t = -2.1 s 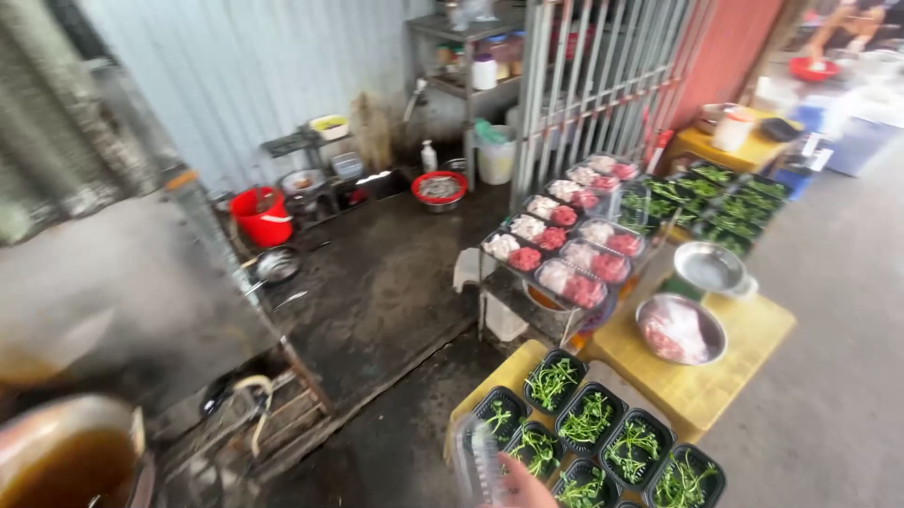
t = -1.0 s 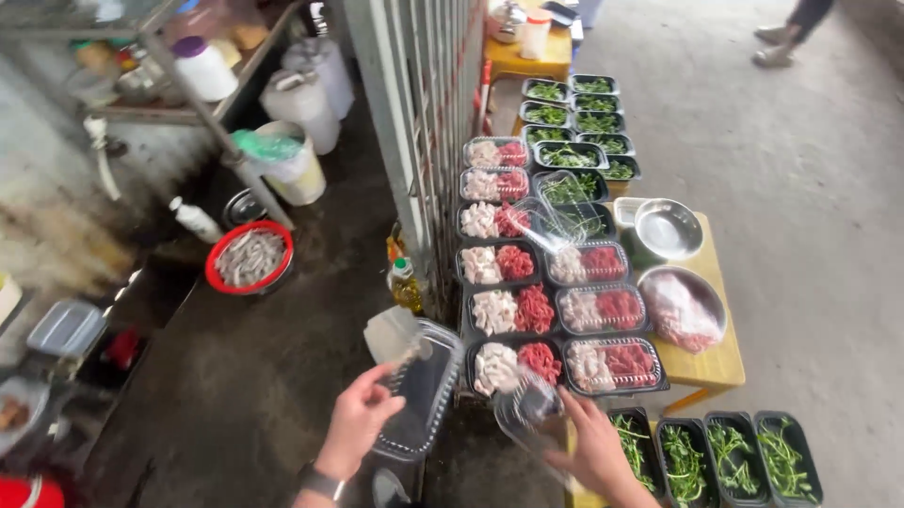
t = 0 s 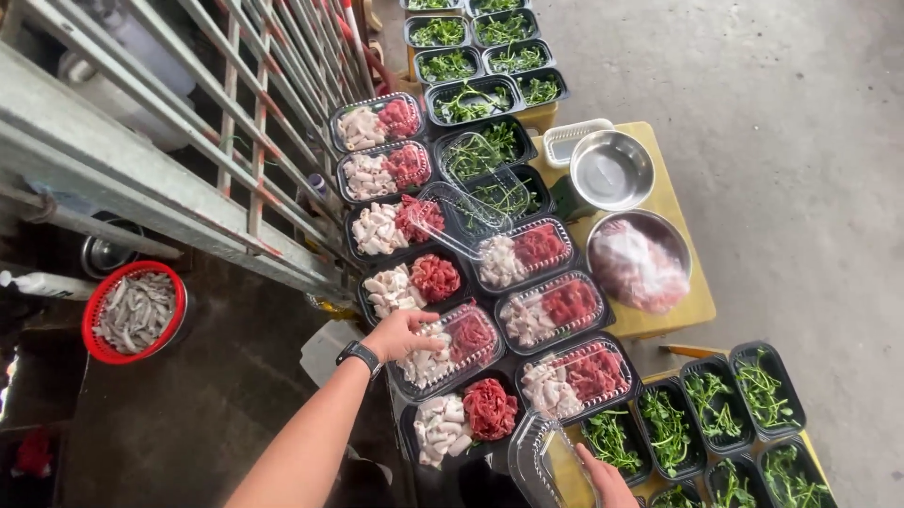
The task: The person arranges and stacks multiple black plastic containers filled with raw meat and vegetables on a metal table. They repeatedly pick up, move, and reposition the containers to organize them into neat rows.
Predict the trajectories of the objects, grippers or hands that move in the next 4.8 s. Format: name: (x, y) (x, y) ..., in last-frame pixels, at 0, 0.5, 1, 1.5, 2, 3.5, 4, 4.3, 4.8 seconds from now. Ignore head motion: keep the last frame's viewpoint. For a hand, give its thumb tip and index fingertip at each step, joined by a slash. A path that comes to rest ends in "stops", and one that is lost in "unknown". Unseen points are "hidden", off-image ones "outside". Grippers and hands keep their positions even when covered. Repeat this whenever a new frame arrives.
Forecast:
clear plastic lid: (551, 466) (568, 458) (538, 437) (462, 421) (465, 420) (441, 419) (468, 416) stops
left hand: (442, 344)/(438, 316) (444, 345)/(433, 328) (445, 334)/(432, 316) (398, 456)/(403, 448) (411, 447)/(409, 435) (451, 457)/(404, 399) (468, 465)/(429, 397) (472, 467)/(436, 398) (469, 460)/(458, 397)
right hand: outside/(579, 439) (560, 507)/(591, 428) (547, 487)/(565, 408) (481, 459)/(449, 409) (480, 441)/(444, 405) (513, 452)/(516, 436) (514, 460)/(507, 436) (511, 459)/(506, 431) (513, 449)/(521, 422)

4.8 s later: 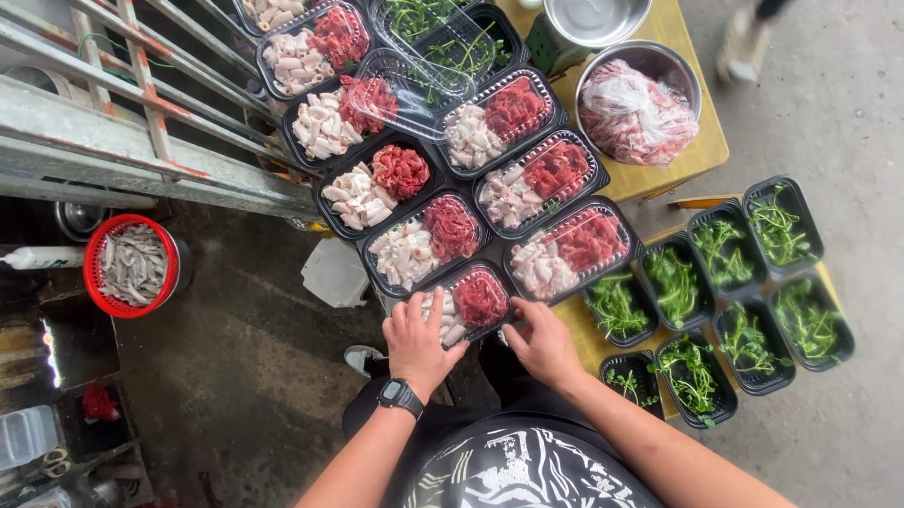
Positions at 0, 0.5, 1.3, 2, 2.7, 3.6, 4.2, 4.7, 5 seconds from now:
left hand: (463, 346)/(440, 290) (465, 349)/(431, 286) (418, 360)/(412, 347) (425, 359)/(416, 348) (373, 301)/(361, 295) (381, 278)/(369, 268) (392, 268)/(374, 269) (388, 263)/(372, 264) (388, 266)/(371, 262)
right hand: (505, 329)/(511, 302) (478, 334)/(454, 292) (477, 335)/(447, 292) (487, 330)/(476, 283) (462, 177)/(469, 144) (452, 250)/(415, 203) (460, 257)/(427, 196) (471, 254)/(437, 205) (462, 252)/(426, 203)

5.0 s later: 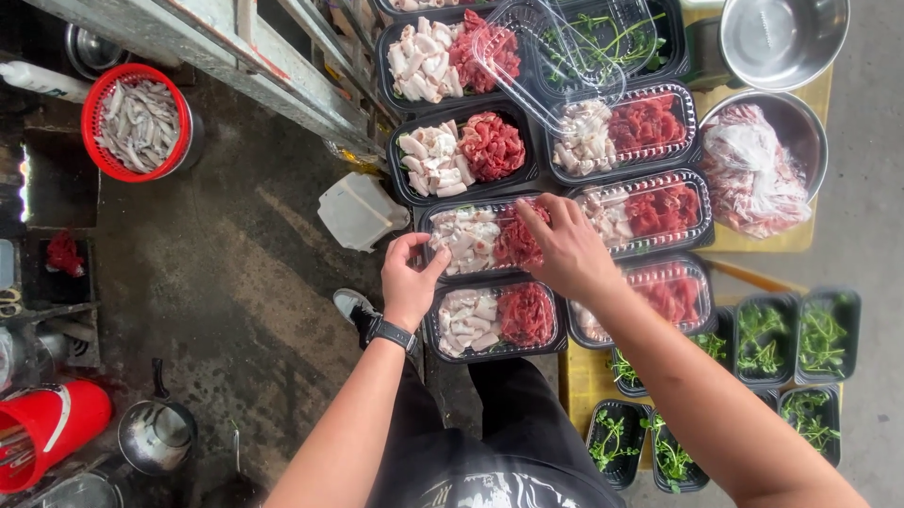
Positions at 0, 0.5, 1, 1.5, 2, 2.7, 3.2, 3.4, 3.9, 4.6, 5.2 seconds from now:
clear plastic lid: (490, 237) (485, 235) (535, 200) (654, 227) (651, 230) (489, 236) stops
left hand: (447, 254)/(428, 241) (446, 252)/(427, 236) (468, 240)/(448, 211) (529, 258)/(535, 198) (465, 259)/(456, 223) (402, 248)/(402, 235) (423, 246)/(416, 231) (427, 251)/(426, 239) (427, 218)/(428, 213) (427, 222)/(422, 220) (410, 184)/(395, 179)
right hand: (532, 268)/(518, 203) (534, 264)/(531, 202) (562, 257)/(597, 176) (635, 301)/(721, 233) (637, 315)/(719, 250) (528, 268)/(514, 195) (534, 266)/(521, 197) (537, 265)/(525, 194) (543, 267)/(528, 205) (545, 265)/(526, 204) (584, 87)/(581, 64)

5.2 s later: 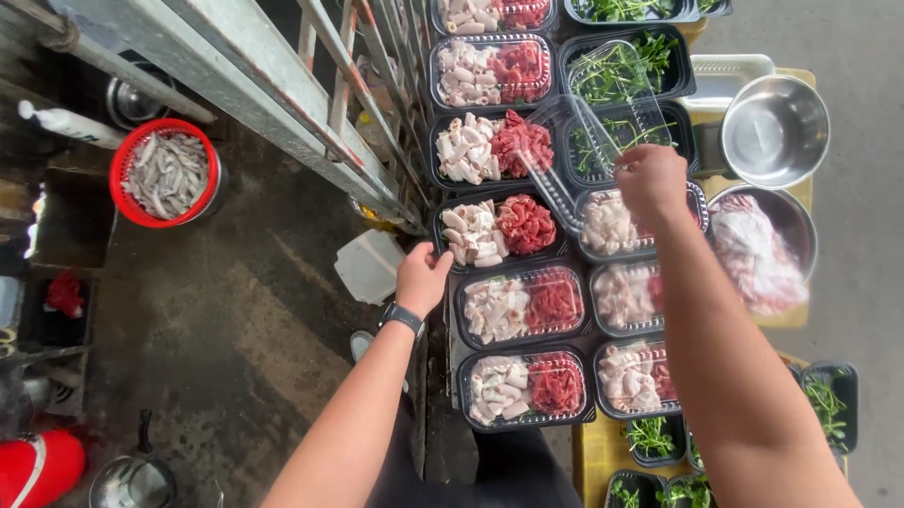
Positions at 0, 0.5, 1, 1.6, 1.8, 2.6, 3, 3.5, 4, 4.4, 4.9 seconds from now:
clear plastic lid: (572, 162) (668, 241) (683, 176) (648, 255) (632, 180) (499, 228) (496, 221) stops
left hand: (452, 254)/(435, 247) (486, 256)/(428, 198) (485, 267)/(419, 224) (488, 256)/(421, 229) (489, 252)/(421, 230) (439, 238)/(435, 230) (437, 245)/(433, 227) (450, 232)/(422, 193) (505, 240)/(473, 191) stops
right hand: (613, 181)/(610, 162) (660, 299)/(652, 260) (755, 222)/(690, 144) (733, 210)/(611, 202) (625, 201)/(643, 135) (480, 262)/(463, 202) (478, 255)/(469, 194) (523, 250)/(496, 186) (564, 206)/(558, 189) (561, 216)/(554, 200) (559, 247)/(541, 168)

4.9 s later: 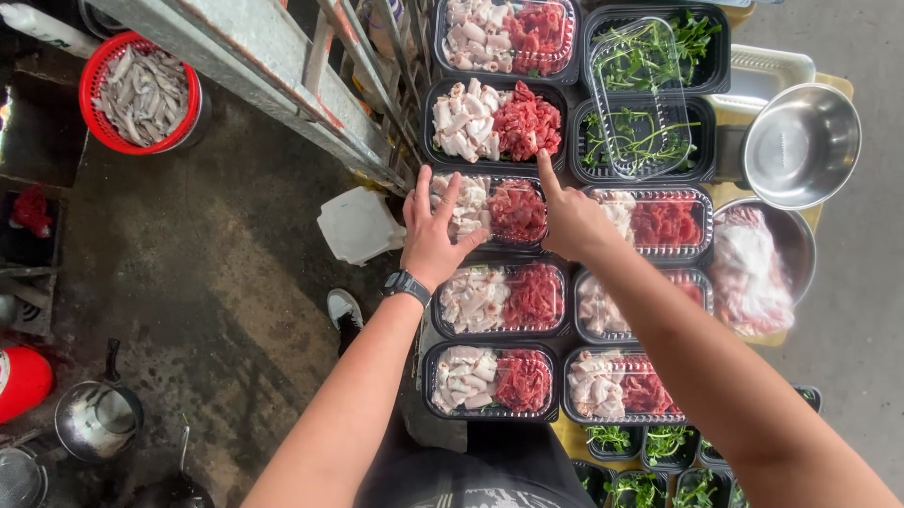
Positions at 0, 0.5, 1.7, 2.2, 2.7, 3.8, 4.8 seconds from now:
clear plastic lid: (487, 209) (488, 210) (503, 308) (503, 307) (499, 263) stops
clear plastic lid: (638, 97) (638, 97) (638, 97) (638, 97) (638, 97) (641, 90) (545, 78)
black tray of raw meat: (487, 210) (488, 211) (503, 310) (503, 309) (499, 264) stops
left hand: (486, 227)/(456, 171) (487, 233)/(455, 174) (464, 322)/(434, 293) (469, 301)/(440, 276) (470, 241)/(444, 214) (429, 194)/(405, 185) (477, 153)/(448, 96)
right hand: (546, 247)/(540, 156) (540, 250)/(550, 173) (548, 325)/(572, 301) (535, 309)/(562, 291) (536, 276)/(556, 275) (602, 148)/(615, 144) (561, 142)/(592, 54)

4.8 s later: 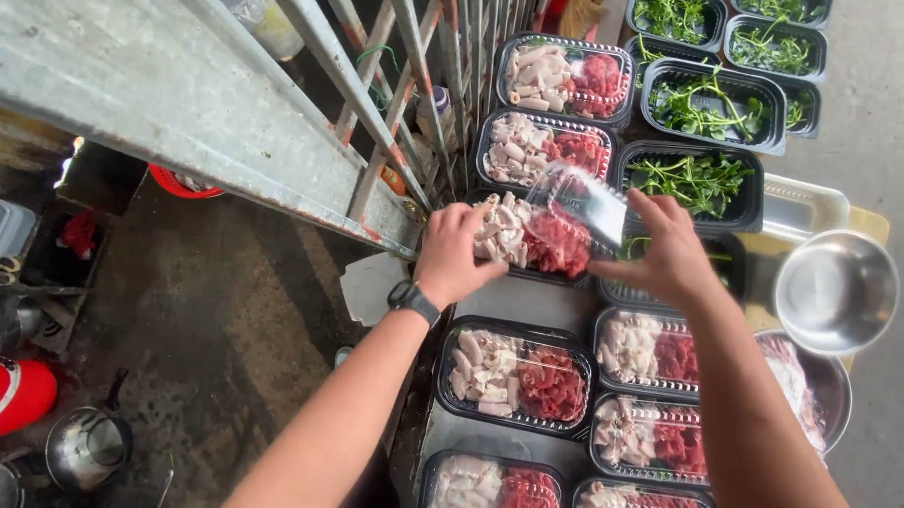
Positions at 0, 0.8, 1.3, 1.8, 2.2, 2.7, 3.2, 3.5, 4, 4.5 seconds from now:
clear plastic lid: (582, 209) (527, 231) (524, 235) (529, 234) (536, 237) (530, 236) (528, 236) (525, 236) (539, 247) outside
black tray of raw meat: (528, 237) (524, 235) (526, 238) (528, 236) (532, 238) (527, 237) (525, 238) (523, 238) (535, 245) outside
left hand: (509, 266)/(487, 210) (484, 278)/(449, 220) (458, 230)/(459, 228) (536, 271)/(512, 191) (522, 272)/(520, 205) (517, 272)/(511, 205) (516, 271)/(509, 205) (522, 271)/(503, 195) (476, 228)/(461, 229) outside
right hand: (593, 275)/(630, 197) (539, 269)/(556, 195) (529, 271)/(535, 199) (553, 265)/(560, 204) (589, 281)/(590, 277) (587, 275)/(595, 268) (583, 271)/(594, 256) (588, 250)/(586, 252) (591, 243)/(613, 246) outside

